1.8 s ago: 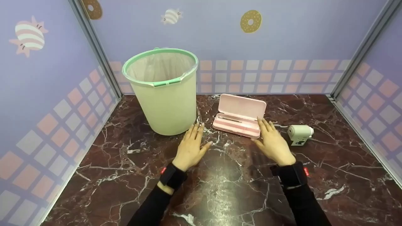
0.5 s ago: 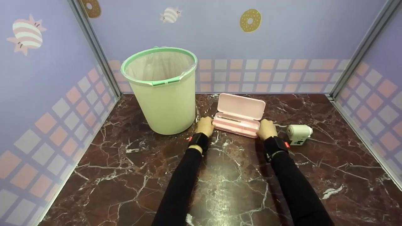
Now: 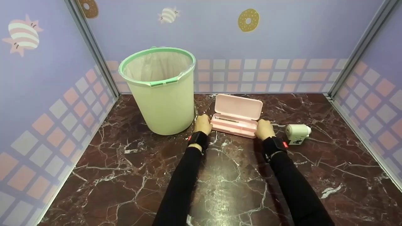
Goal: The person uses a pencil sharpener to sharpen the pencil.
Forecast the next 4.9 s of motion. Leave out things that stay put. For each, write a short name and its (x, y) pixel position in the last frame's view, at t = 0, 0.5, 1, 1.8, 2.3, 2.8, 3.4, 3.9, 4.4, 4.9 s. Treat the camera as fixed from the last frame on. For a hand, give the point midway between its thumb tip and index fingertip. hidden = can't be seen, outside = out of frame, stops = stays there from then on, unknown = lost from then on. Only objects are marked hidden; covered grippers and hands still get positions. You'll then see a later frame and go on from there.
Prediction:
pink pencil case: (236, 117) (233, 119) (225, 124) (209, 141) (203, 148) (198, 149) stops
wooden pencil: (227, 120) (223, 122) (216, 128) (198, 146) (193, 150) (188, 151) (188, 151) (188, 156) (187, 155) (189, 152)
left hand: (209, 121) (205, 125) (197, 132) (182, 149) (178, 151) (175, 148) (188, 149) stops
right hand: (256, 128) (253, 131) (247, 136) (234, 154) (227, 156) (223, 159) stops

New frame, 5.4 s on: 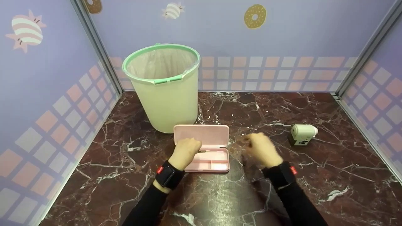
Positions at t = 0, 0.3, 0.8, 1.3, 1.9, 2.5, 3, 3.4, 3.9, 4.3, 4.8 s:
wooden pencil: (194, 151) (194, 151) (195, 151) (200, 150) (205, 150) (205, 150) (205, 150) (207, 150) (216, 152) (225, 152) (231, 151)
white hand-crank pencil sharpener: (303, 134) (303, 134) (303, 134) (303, 134) (303, 134) (292, 139) (267, 149) (258, 153) (251, 155) stops
left hand: (194, 147) (194, 147) (195, 147) (200, 146) (204, 147) (204, 147) (205, 147) (206, 147) (215, 147) (223, 148) (229, 149)
right hand: (243, 142) (266, 127) (291, 126) (296, 130) (296, 129) (286, 133) (262, 144) (253, 149) (247, 150) stops

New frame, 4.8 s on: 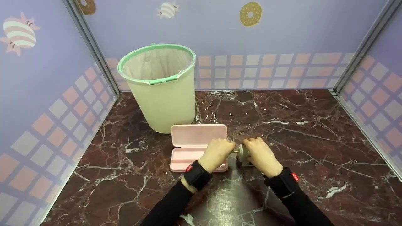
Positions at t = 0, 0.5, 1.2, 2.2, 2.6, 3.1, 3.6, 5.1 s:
left hand: (226, 148) (228, 147) (230, 147) (227, 148) (227, 149) (242, 148) (250, 149) (247, 146)
right hand: (245, 151) (244, 151) (244, 150) (244, 151) (244, 150) (258, 149) (262, 152) (261, 152)

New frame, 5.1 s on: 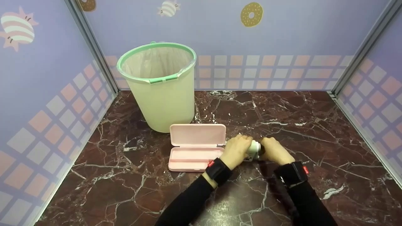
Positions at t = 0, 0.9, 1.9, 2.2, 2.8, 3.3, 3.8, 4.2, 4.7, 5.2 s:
right hand: (259, 153) (264, 152) (260, 136) (258, 139) (257, 147) (258, 155) (262, 159) (262, 157) (262, 156) (262, 153)

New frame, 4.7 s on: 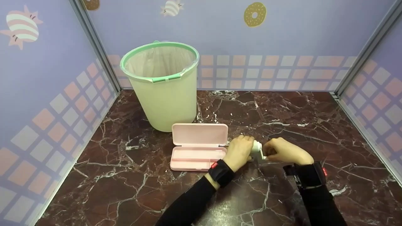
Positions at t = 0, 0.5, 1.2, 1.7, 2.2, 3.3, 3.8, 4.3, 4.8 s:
right hand: (264, 156) (264, 153) (261, 133) (259, 137) (261, 144) (260, 155) (262, 158) stops

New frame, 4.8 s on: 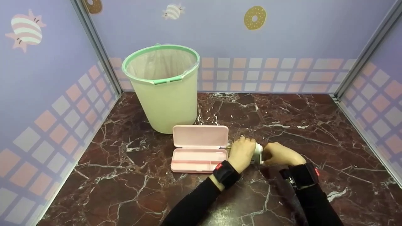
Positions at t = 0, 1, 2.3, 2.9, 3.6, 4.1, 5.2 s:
right hand: (263, 161) (264, 161) (267, 151) (265, 150) (263, 137) (257, 137) (259, 154)

